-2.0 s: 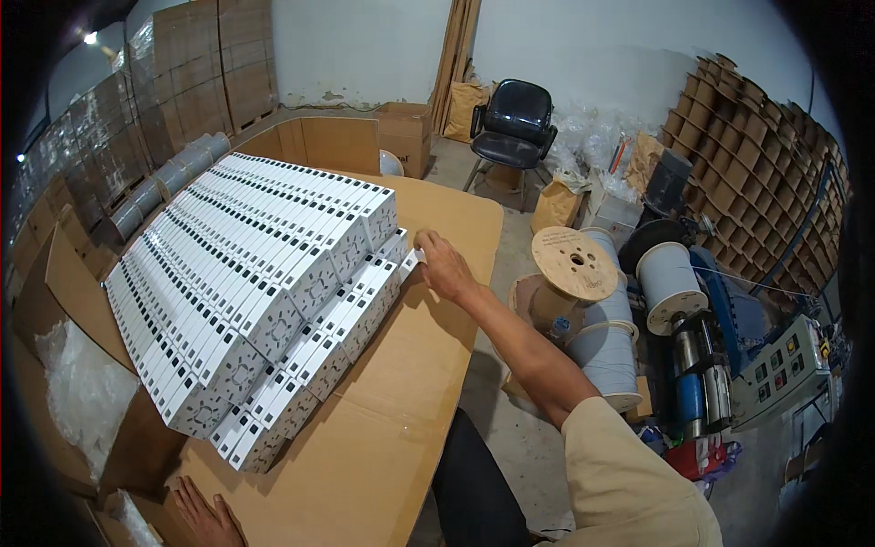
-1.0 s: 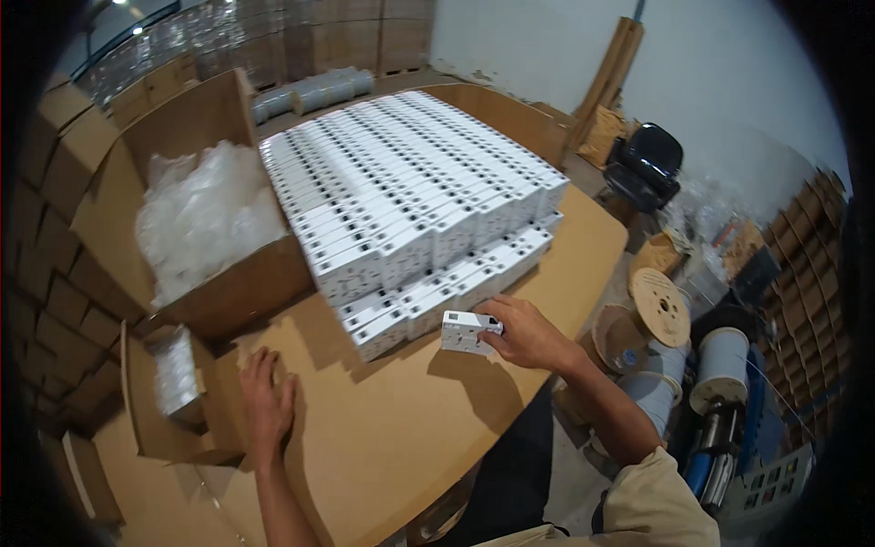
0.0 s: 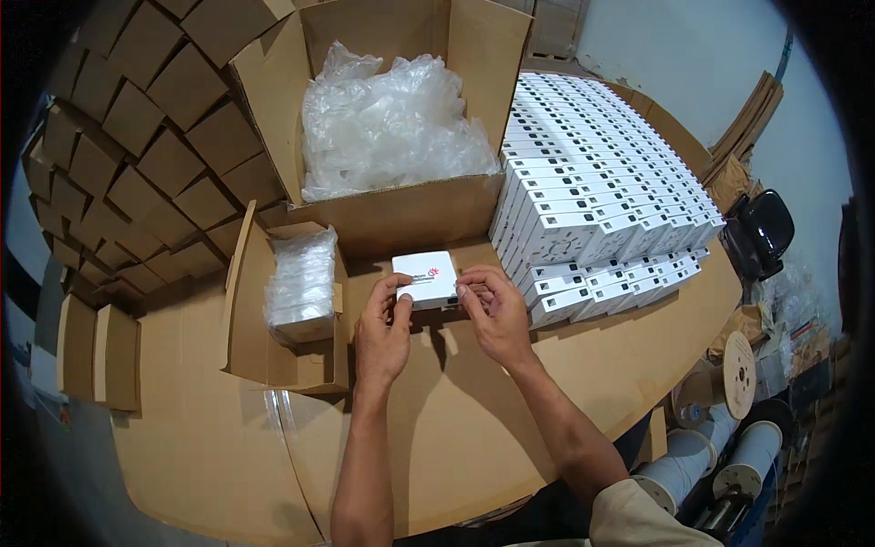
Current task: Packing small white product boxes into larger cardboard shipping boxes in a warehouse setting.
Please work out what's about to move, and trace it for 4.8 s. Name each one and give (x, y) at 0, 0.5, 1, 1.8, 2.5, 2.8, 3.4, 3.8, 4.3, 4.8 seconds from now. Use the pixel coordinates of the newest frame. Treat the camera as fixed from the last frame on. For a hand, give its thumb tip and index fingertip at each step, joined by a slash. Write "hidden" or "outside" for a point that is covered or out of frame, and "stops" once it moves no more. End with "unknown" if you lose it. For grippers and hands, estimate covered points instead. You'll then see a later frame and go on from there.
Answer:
clear plastic bag: hidden hidden hidden (365, 99) (364, 53) (433, 215) (454, 349) (436, 347) (428, 342) (428, 348)
left hand: (407, 294)/(407, 279) (411, 308)/(400, 285) (410, 314)/(399, 290) (373, 99)/(346, 91) (349, 54)/(335, 52) (405, 219)/(393, 210) (440, 342)/(432, 341) (397, 322)/(404, 331) (402, 323)/(397, 324) (388, 320)/(391, 322)
right hand: (462, 290)/(462, 283) (460, 299)/(470, 283) (465, 306)/(469, 282) (475, 309)/(471, 278) (473, 310)/(470, 279) (481, 317)/(479, 286) (477, 318)/(469, 315) (458, 327)/(463, 304) (460, 329)/(465, 301) (457, 335)/(457, 327)

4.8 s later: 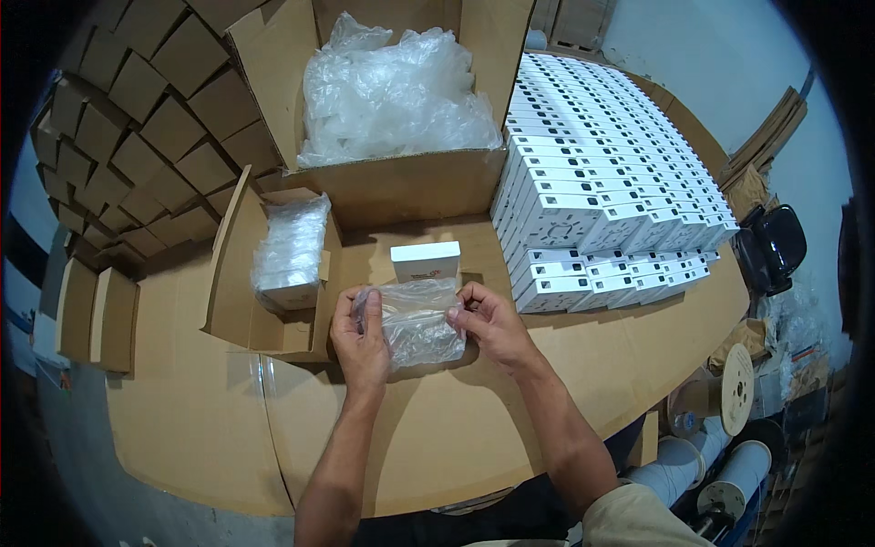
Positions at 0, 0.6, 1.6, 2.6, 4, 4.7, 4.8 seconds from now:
clear plastic bag: (414, 324) (424, 329) (428, 326) (419, 323) (425, 337) stops
left hand: (375, 292)/(378, 294) (380, 295)/(378, 298) (409, 311)/(405, 299) (386, 297)/(392, 306) (398, 305)/(403, 309) (427, 325)/(403, 302) (434, 331)/(401, 301)
right hand: (446, 313)/(447, 305) (472, 292)/(468, 286) (462, 292)/(469, 276) (442, 301)/(442, 308) (450, 296)/(446, 297) (444, 306)/(448, 296) (445, 305)/(448, 297)

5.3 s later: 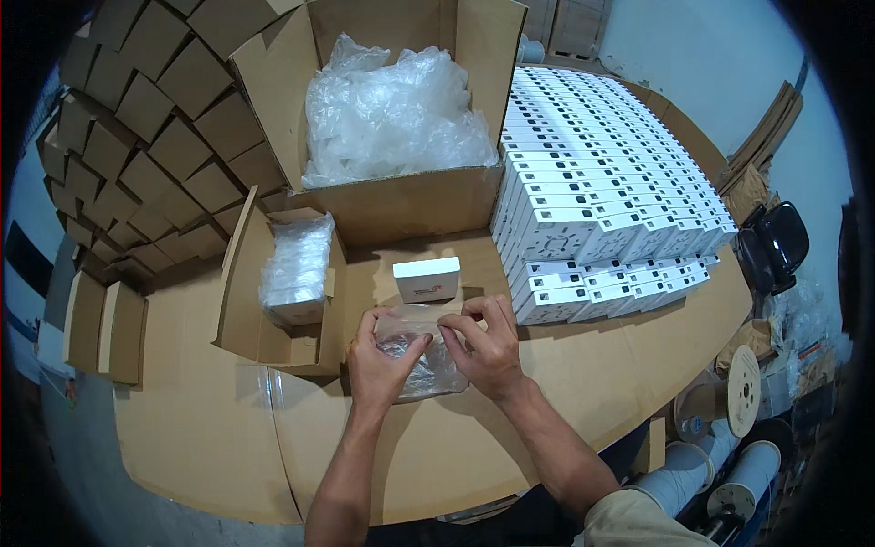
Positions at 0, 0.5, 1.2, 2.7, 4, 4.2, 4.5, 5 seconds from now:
small white product box: (427, 279) (427, 279) (427, 279) (425, 271) (431, 275) (431, 284) (421, 296) (423, 307)
clear plastic bag: (425, 354) (420, 350) (418, 351) (415, 331) (418, 338) (419, 342) stops
left hand: (427, 340)/(397, 317) (431, 342)/(404, 318) (428, 344)/(400, 317) (436, 354)/(399, 318) (436, 354)/(404, 321) (437, 353)/(403, 321) (434, 352)/(402, 320) (408, 320)/(407, 314)
right hand: (448, 331)/(449, 325) (431, 338)/(429, 304) (427, 340)/(427, 327) (455, 285)/(449, 256) (468, 273)/(480, 259) (468, 276)/(478, 262) (454, 284)/(463, 267) (454, 287)/(458, 269)

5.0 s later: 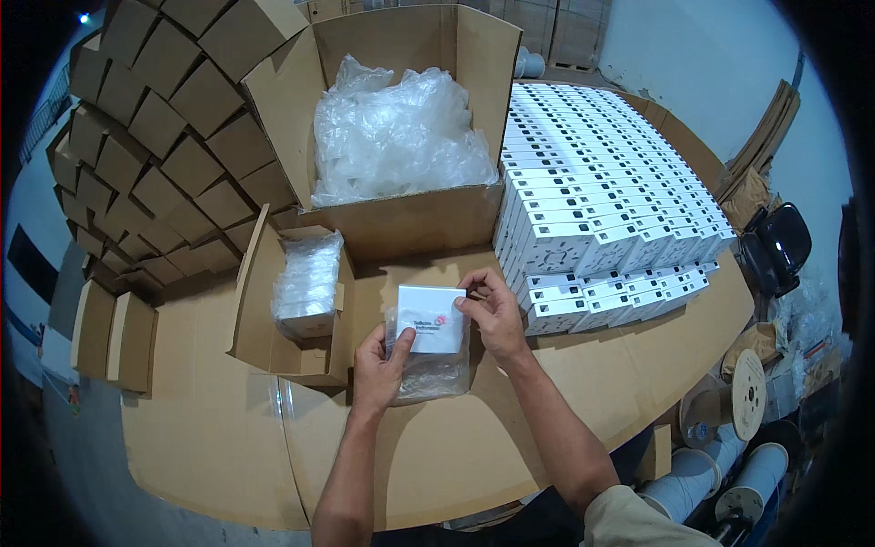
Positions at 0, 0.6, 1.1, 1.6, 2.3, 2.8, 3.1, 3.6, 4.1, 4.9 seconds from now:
small white product box: (429, 320) (420, 324) (424, 336) (422, 323) (428, 327) (428, 326) (427, 326) (437, 324) (430, 327) (432, 296)
clear plastic bag: (429, 358) (425, 349) (422, 329) (420, 320) (425, 325) (426, 323) (424, 324) (437, 324) (430, 327) (427, 295)
left hand: (415, 332)/(414, 327) (383, 318)/(399, 318) (373, 312)/(391, 298) (417, 324)/(400, 301) (403, 318)/(405, 317) (397, 313)/(387, 319) (397, 312)/(387, 314) (421, 334)/(417, 322) (429, 330)/(413, 309) (438, 367)/(400, 326)
right hand: (459, 300)/(463, 283) (452, 302)/(451, 300) (459, 292)/(458, 290) (442, 327)/(439, 292) (448, 309)/(452, 316) (456, 303)/(456, 287) (452, 326)/(437, 321) (448, 316)/(439, 307) (451, 314)/(441, 306) (460, 299)/(457, 285)

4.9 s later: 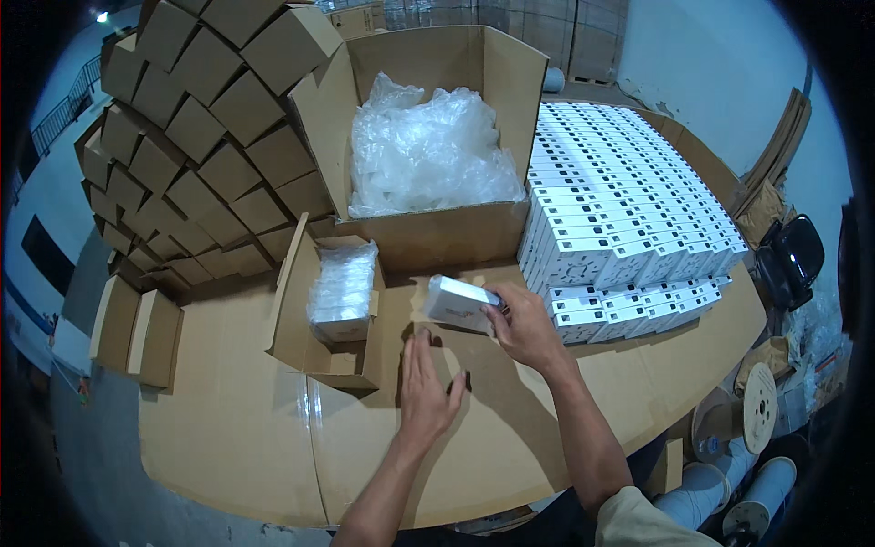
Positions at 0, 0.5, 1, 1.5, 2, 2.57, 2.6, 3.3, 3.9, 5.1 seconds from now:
small white product box: (462, 305) (340, 313) (339, 329) (331, 335) (345, 331) stops
clear plastic bag: (458, 304) (336, 313) (337, 326) (329, 333) (345, 329) stops
small white product box: hidden hidden hidden hidden (708, 297) (708, 297) (708, 297) (696, 323) (655, 352) (461, 296)
left hand: (463, 373)/(429, 334) (467, 444)/(438, 401) (469, 442)/(438, 401) (474, 436)/(439, 397) (462, 348)/(445, 309) (457, 327)/(440, 295) (457, 327)/(440, 295) (451, 325)/(435, 293) (461, 330)/(465, 318) (445, 315)/(436, 286)
right hand: (487, 309)/(485, 296) (384, 317)/(376, 298) (364, 326)/(361, 314) (355, 334)/(357, 324) (516, 383)/(510, 360) (711, 313)/(713, 293) (712, 313)/(714, 292) (706, 335)/(707, 317) (666, 358)/(666, 338) (486, 314)/(492, 291)

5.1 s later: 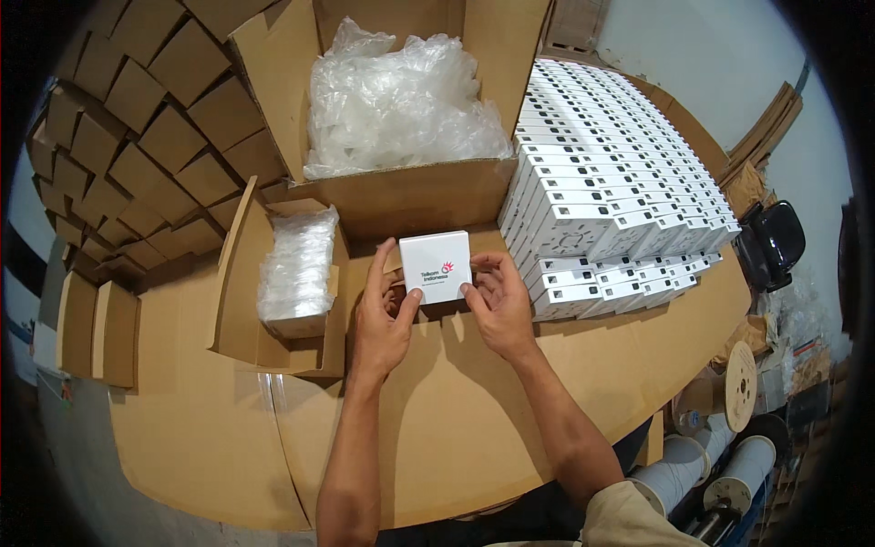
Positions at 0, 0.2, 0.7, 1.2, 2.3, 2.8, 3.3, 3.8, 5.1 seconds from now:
clear plastic bag: hidden hidden hidden hidden (342, 49) (357, 16) (416, 319) (433, 349) (436, 366)
left hand: (417, 290)/(406, 255) (413, 294)/(403, 264) (410, 300)/(407, 274) (424, 306)/(401, 269) (315, 70)/(301, 47) (346, 10)/(351, 11) (402, 308)/(405, 292) (424, 333)/(424, 316) (410, 328)/(398, 317)
right hand: (464, 286)/(471, 261) (463, 289)/(476, 256) (465, 295)/(473, 260) (468, 303)/(472, 261) (473, 308)/(470, 268) (473, 307)/(477, 268) (480, 314)/(486, 273) (478, 327)/(482, 301) (469, 320)/(470, 302)

